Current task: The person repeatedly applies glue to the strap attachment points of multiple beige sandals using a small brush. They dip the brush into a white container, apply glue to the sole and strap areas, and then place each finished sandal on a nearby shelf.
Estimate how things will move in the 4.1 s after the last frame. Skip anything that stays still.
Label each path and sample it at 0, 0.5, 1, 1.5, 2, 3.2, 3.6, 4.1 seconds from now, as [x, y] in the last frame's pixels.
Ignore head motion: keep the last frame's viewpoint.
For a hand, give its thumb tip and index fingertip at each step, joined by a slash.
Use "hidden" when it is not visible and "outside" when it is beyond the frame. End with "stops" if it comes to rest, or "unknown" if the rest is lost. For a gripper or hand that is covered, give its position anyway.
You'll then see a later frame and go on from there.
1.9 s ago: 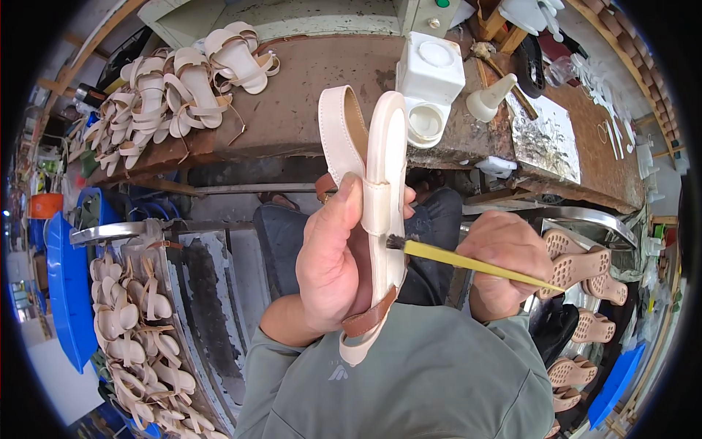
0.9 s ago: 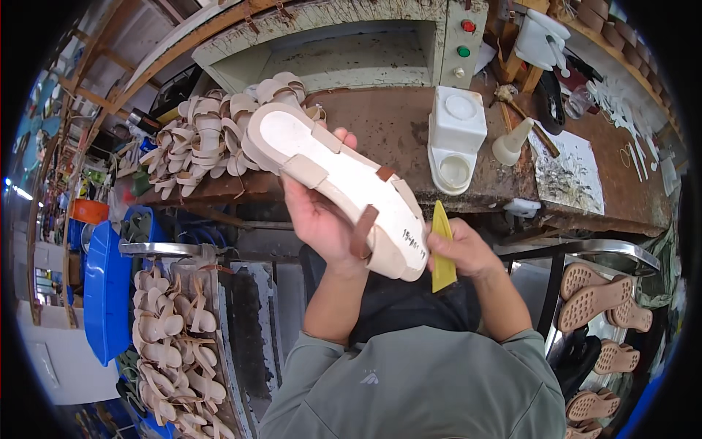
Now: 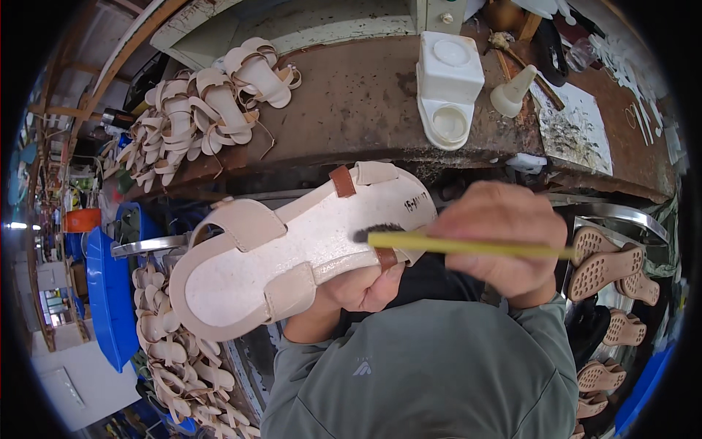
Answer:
beige sandal with brown strap: [309, 241] [303, 238] [305, 184] [344, 139] [376, 140] [380, 204] [384, 206] [370, 206]
yellow glue brush: [461, 245] [474, 299] [521, 163] [471, 134] [486, 146] [483, 297] [503, 296] [499, 317]
left hand: [391, 264]/[396, 246] [388, 264]/[393, 236] [362, 211]/[365, 190] [360, 157]/[364, 144] [367, 173]/[388, 144] [370, 255]/[402, 186] [379, 261]/[406, 190] [372, 267]/[388, 189]
right hand: [448, 265]/[445, 231] [470, 308]/[470, 295] [526, 161]/[516, 153] [462, 133]/[462, 129] [484, 142]/[477, 140] [474, 303]/[482, 285] [493, 305]/[498, 288] [488, 327]/[494, 309]

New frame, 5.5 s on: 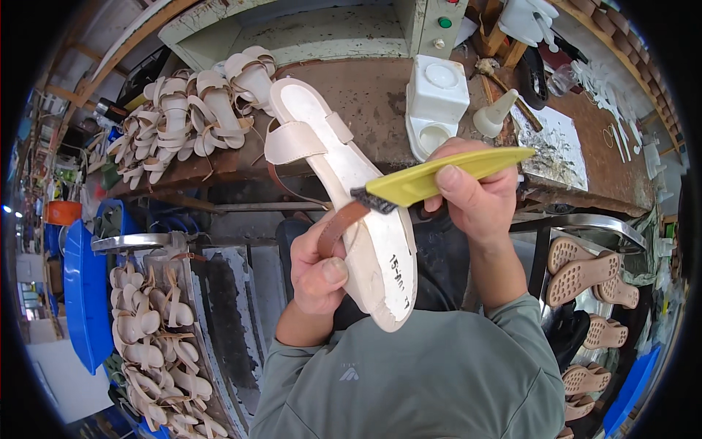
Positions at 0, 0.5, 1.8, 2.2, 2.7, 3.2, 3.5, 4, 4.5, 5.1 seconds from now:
beige sandal with brown strap: [351, 201] [350, 226] [355, 231] [351, 232] [364, 225] [371, 230] [367, 234] [352, 235] [330, 245] [318, 251]
yellow glue brush: [442, 177] [472, 151] [432, 327] [446, 283] [471, 323] [479, 313] [494, 302] [459, 327] [422, 311] [461, 199]
left hand: [333, 266]/[363, 200] [273, 254]/[288, 266] [386, 266]/[389, 237] [389, 276]/[397, 231] [376, 275]/[377, 229] [366, 278]/[362, 239] [369, 276]/[368, 242] [376, 265]/[383, 235] [369, 265]/[365, 231] [346, 275]/[335, 250]
right hand: [442, 178]/[432, 166] [464, 119]/[450, 127] [421, 316]/[419, 311] [438, 299]/[438, 283] [467, 335]/[463, 319] [465, 314]/[464, 299] [487, 322]/[487, 308] [447, 323]/[442, 316] [408, 337]/[407, 309] [465, 208]/[453, 176]

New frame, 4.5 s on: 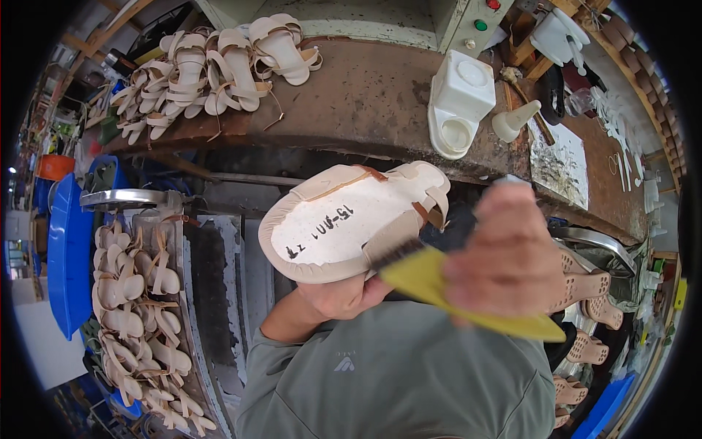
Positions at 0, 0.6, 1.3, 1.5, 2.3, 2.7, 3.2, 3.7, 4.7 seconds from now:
beige sandal with brown strap: [356, 217] [345, 221] [381, 209] [392, 188] [338, 127] [335, 112] [374, 152] [392, 147] [418, 172]
yellow glue brush: [463, 291] [499, 187] [528, 274] [536, 240] [451, 176] [435, 190] [483, 149] [474, 148] [481, 215]
left hand: [393, 243]/[399, 206] [371, 251]/[365, 223] [410, 247]/[424, 209] [409, 224]/[425, 191] [295, 147]/[246, 122] [375, 172]/[370, 128] [368, 177]/[370, 188] [385, 174]/[387, 189] [430, 244]/[412, 249]
right hand: [444, 318]/[451, 287] [504, 195]/[493, 165] [504, 284]/[498, 254] [524, 244]/[520, 221] [435, 162]/[435, 183] [422, 163]/[416, 182] [476, 146]/[474, 143] [466, 146]/[463, 147] [464, 220]/[480, 203]

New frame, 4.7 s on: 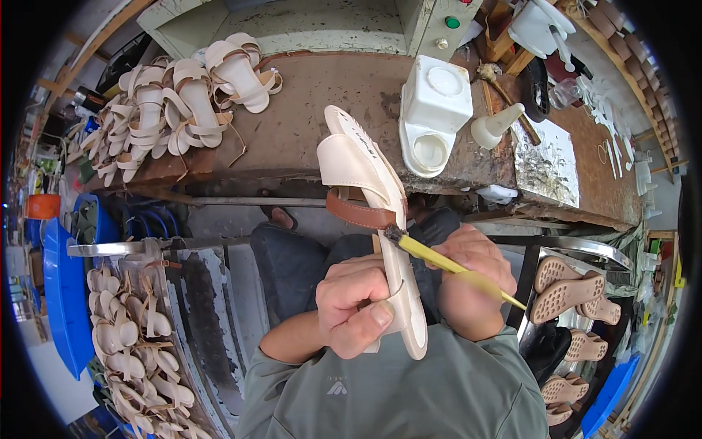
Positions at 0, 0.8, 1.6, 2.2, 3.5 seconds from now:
beige sandal with brown strap: [378, 225] [361, 260] [367, 272] [373, 271] [324, 268]
yellow glue brush: [452, 267] [447, 338] [461, 329] [468, 325] [414, 310]
left hand: [391, 310]/[376, 309] [368, 354]/[355, 344] [368, 357]/[359, 352] [384, 368]/[367, 364] [300, 355]/[315, 344]
right hand: [434, 271]/[450, 256] [432, 342]/[441, 329] [451, 337]/[453, 326] [451, 329]/[466, 316] [393, 304]/[399, 306]

